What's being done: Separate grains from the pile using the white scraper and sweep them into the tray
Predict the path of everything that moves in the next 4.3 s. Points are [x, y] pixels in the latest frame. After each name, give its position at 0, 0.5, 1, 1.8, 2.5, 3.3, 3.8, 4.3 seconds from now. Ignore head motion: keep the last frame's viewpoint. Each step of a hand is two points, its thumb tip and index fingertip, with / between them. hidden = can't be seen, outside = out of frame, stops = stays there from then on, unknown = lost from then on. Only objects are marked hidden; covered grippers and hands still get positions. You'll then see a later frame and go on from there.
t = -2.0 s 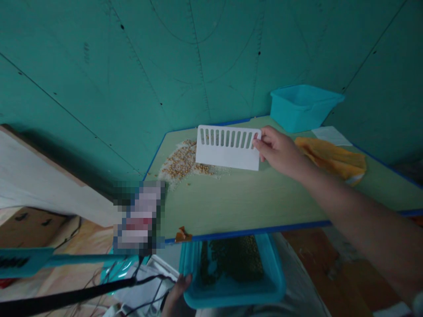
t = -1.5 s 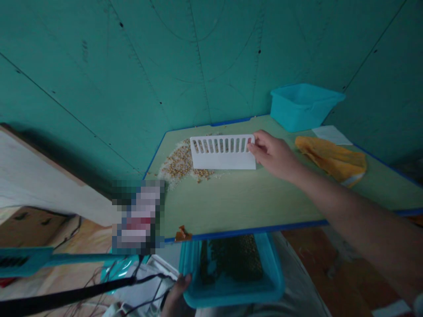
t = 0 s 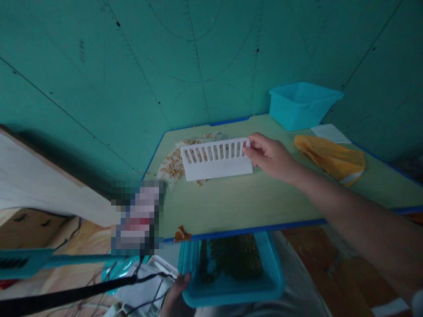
white slotted scraper: [217, 159] [217, 159] [217, 160] [216, 166] [216, 172] [221, 173] [221, 172] [291, 155]
left hand: [183, 272]/[188, 261] [181, 273]/[186, 261] [181, 273]/[185, 265] [185, 271]/[190, 258] [180, 273]/[186, 267] [182, 274]/[188, 271] [186, 272]/[193, 263] [186, 269]/[192, 257]
right hand: [243, 151]/[246, 152] [244, 150]/[248, 153] [243, 151]/[246, 153] [241, 155]/[247, 157] [240, 159]/[243, 160] [240, 157]/[241, 160] [240, 157]/[242, 159] [327, 147]/[329, 151]

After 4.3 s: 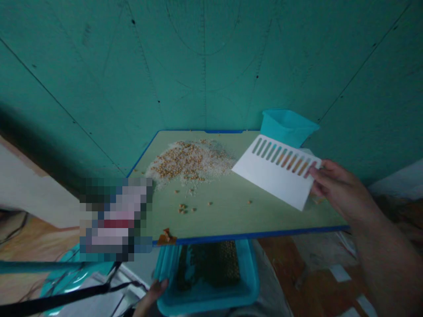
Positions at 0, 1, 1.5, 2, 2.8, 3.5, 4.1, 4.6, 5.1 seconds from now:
white slotted scraper: [278, 171] [262, 214] [237, 195] [233, 219] [196, 168] [208, 173] [206, 190] [208, 199] [214, 163]
teal tray with green beans: [208, 275] [204, 273] [194, 276] [195, 272] [193, 276] [202, 285] [200, 289] [200, 285] [202, 285]
left hand: [164, 278]/[172, 264] [160, 278]/[163, 267] [152, 284]/[158, 262] [151, 281]/[158, 266] [148, 285]/[158, 270] [152, 294]/[161, 278] [150, 302]/[157, 281] [152, 297]/[155, 283] [152, 295]/[162, 276]
right hand: [306, 168]/[307, 172] [295, 208]/[294, 213] [261, 184]/[263, 188] [257, 201]/[262, 209] [227, 156]/[227, 159] [229, 161]/[233, 166] [223, 170]/[228, 175] [225, 177]/[229, 182] [239, 155]/[241, 158]

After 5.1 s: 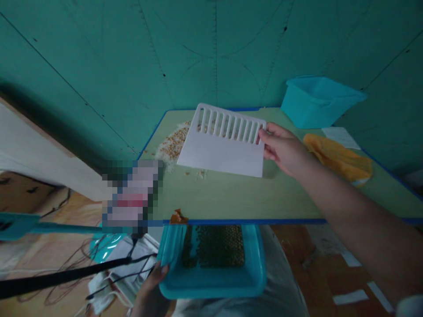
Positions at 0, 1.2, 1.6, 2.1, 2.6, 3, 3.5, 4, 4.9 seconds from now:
white slotted scraper: [225, 142] [227, 154] [227, 153] [227, 156] [225, 157] [226, 157] [221, 166] [219, 180] [216, 163]
teal tray with green beans: [212, 260] [213, 258] [213, 258] [213, 258] [214, 258] [215, 257] [216, 257] [217, 258] [202, 255]
right hand: [255, 132]/[258, 136] [251, 139]/[253, 144] [251, 138]/[253, 143] [248, 141]/[250, 145] [246, 142]/[250, 146] [246, 142]/[249, 145] [242, 149]/[245, 153] [242, 158]/[242, 161] [240, 146]/[242, 151]

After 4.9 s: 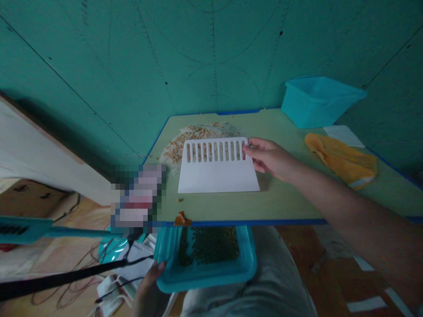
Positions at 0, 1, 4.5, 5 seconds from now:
white slotted scraper: [217, 166] [237, 142] [244, 139] [242, 141]
teal tray with green beans: [206, 256] hidden [215, 254] [215, 254]
right hand: [240, 148]/[243, 153] [259, 142]/[270, 145] [258, 127]/[262, 129] [257, 129]/[260, 132]

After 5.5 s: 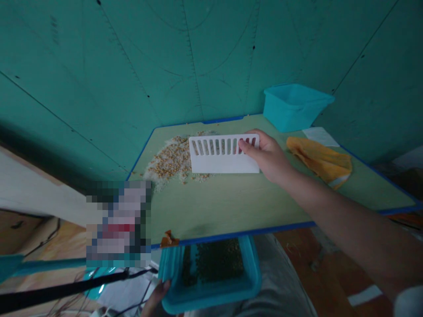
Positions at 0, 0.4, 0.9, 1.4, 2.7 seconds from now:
left hand: [168, 280]/[176, 268] [171, 278]/[178, 267] [170, 278]/[174, 268] [171, 279]/[178, 265] [162, 268]/[165, 259]

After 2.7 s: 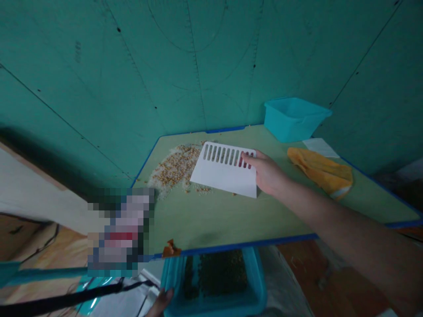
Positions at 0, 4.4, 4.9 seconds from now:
white slotted scraper: [227, 169] [214, 200] [215, 210]
left hand: [162, 281]/[164, 270] [163, 296]/[171, 286] unknown
right hand: [240, 154]/[243, 155] [224, 183]/[227, 179] [226, 195]/[229, 191]

